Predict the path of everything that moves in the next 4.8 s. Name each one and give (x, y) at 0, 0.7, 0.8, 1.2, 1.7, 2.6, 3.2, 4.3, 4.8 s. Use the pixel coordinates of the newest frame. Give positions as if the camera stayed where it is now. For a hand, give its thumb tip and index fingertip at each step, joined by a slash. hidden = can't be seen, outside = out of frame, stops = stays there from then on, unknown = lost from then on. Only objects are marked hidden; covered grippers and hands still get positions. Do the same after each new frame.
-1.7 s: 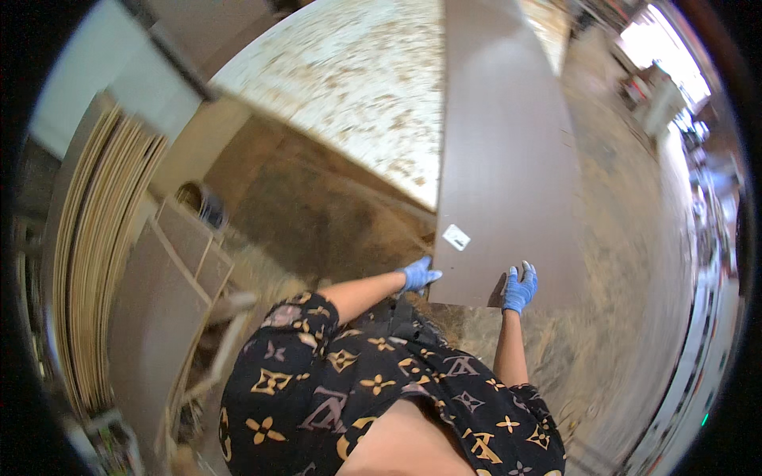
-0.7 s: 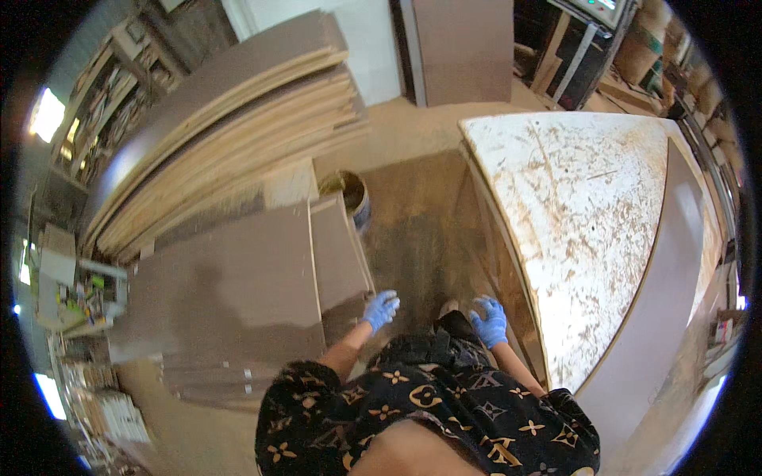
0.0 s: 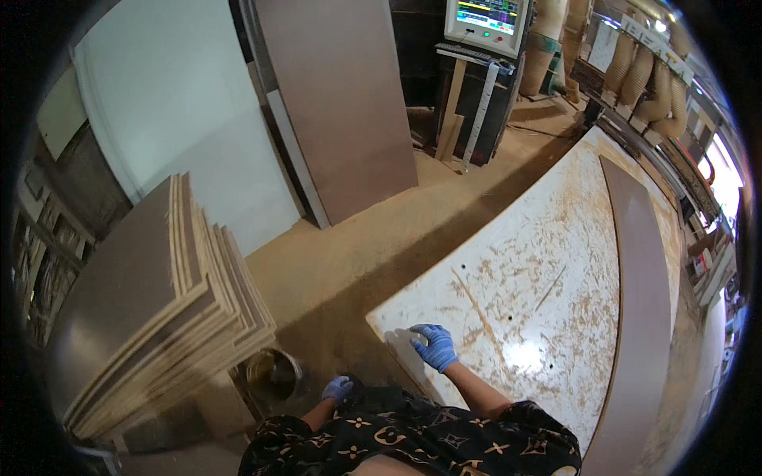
left hand: (354, 382)/(350, 378) (322, 269)/(321, 267) (338, 265)/(339, 264) (337, 216)/(335, 217) (383, 183)/(380, 186) (431, 156)/(429, 159) (420, 138)/(419, 140) (427, 137)/(427, 141) (426, 140)/(426, 144)
right hand: (413, 340)/(414, 329) (400, 280)/(404, 284) (400, 277)/(404, 281) (434, 223)/(437, 229) (452, 148)/(454, 149) (503, 69)/(508, 65) stops

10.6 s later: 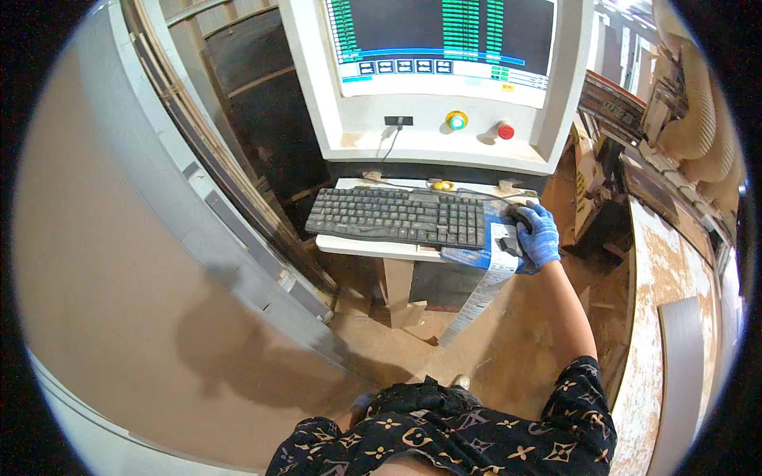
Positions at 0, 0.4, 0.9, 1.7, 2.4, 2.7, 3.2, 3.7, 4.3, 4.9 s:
black computer mouse: (522, 215) (519, 215) (518, 217) (520, 216) (519, 215) (519, 215) (520, 214) (497, 229) hidden hidden
right hand: (523, 225)/(521, 209) (523, 226)/(521, 209) (521, 226)/(519, 210) (522, 224)/(521, 208) (522, 222)/(521, 208) (522, 222)/(521, 209) (535, 216)/(536, 207) (576, 298)/(579, 294) (586, 327)/(585, 327) (607, 249)/(607, 251)

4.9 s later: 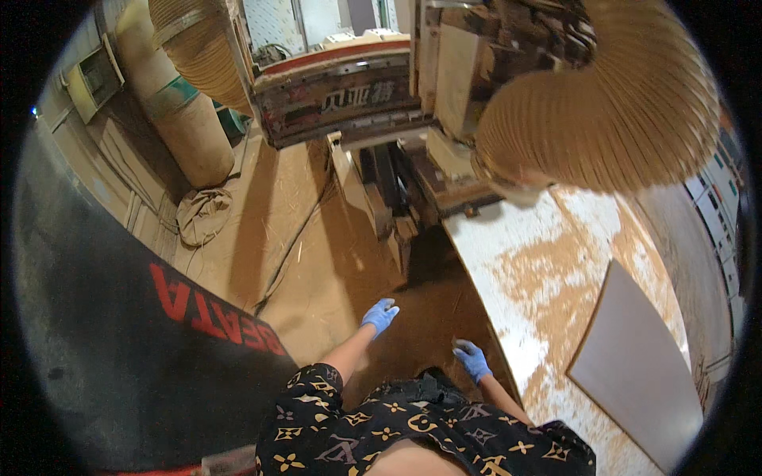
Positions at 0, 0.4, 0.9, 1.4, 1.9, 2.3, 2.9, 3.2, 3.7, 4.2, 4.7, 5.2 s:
small brown panel with white label: (446, 178) (446, 178) (435, 169) (444, 190) (468, 233) (508, 276) (578, 402) (594, 438) (606, 472) outside (635, 474) (640, 475)
left hand: (398, 309)/(392, 302) (425, 209)/(416, 197) (434, 182)/(426, 169) (443, 207)/(440, 209) (453, 233)/(458, 242) (489, 274)/(491, 280) (576, 391)/(569, 395) (591, 431)/(585, 432) (603, 469)/(599, 470) outside (634, 474)/(631, 475) (641, 473)/(639, 472)
right hand: (453, 350)/(455, 342) (459, 277)/(460, 271) (449, 233)/(453, 232) (468, 233)/(469, 237) (482, 276)/(478, 283) (485, 351)/(485, 349) outside outside outside outside unknown

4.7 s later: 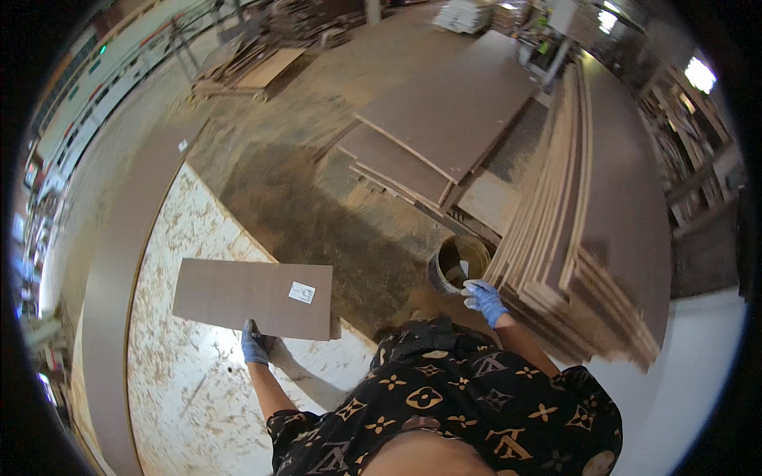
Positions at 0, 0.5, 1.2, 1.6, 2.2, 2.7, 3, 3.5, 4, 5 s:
small brown panel with white label: (254, 297) (254, 287) (253, 112) (256, 87) (240, 67) (228, 48) (230, 40) (219, 48) hidden hidden
left hand: (246, 321)/(254, 315) (239, 307)/(242, 303) (236, 113)/(243, 117) (243, 97)/(250, 99) (207, 129)/(210, 130) (185, 125)/(187, 129) (183, 130)/(186, 136) (169, 149)/(173, 153) (143, 143)/(143, 147) (119, 209)/(122, 214)
right hand: (469, 283)/(465, 282) (436, 202)/(432, 203) (296, 106)/(291, 115) (271, 78)/(271, 87) (251, 64)/(253, 69) (234, 48)/(235, 49) (238, 40)/(242, 40) (219, 71)/(223, 74) (200, 93)/(200, 100) (110, 179)/(112, 180)

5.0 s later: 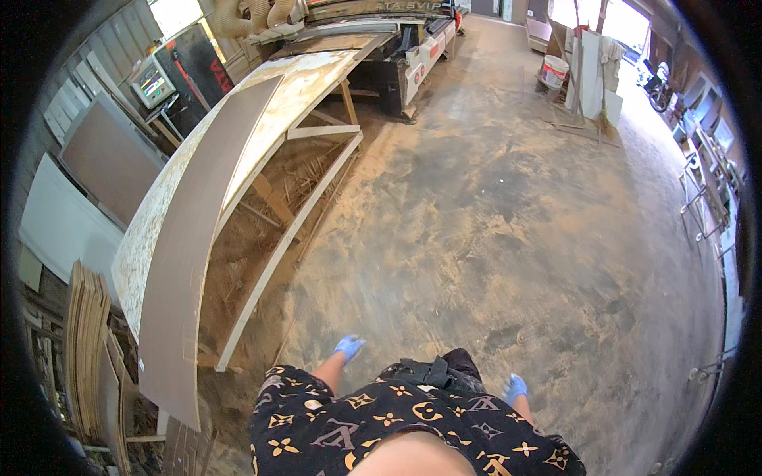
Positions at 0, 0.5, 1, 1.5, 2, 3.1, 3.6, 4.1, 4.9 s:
long narrow brown offcut: (339, 69) (339, 69) (339, 69) (339, 69) (351, 50) (338, 43) (346, 25) (349, 20) (330, 20)
left hand: (364, 342)/(358, 337) (374, 243)/(371, 243) (341, 160)/(338, 163) (342, 91)/(347, 99) (337, 56)/(336, 58) (341, 5)/(344, 7) outside outside outside
right hand: (512, 373)/(511, 373) (513, 224)/(516, 226) (453, 161)/(455, 163) (480, 142)/(482, 145) (389, 65)/(391, 60) (370, 29)/(369, 25) (375, 26)/(372, 24) (370, 22)/(366, 19) (367, 25)/(368, 23)

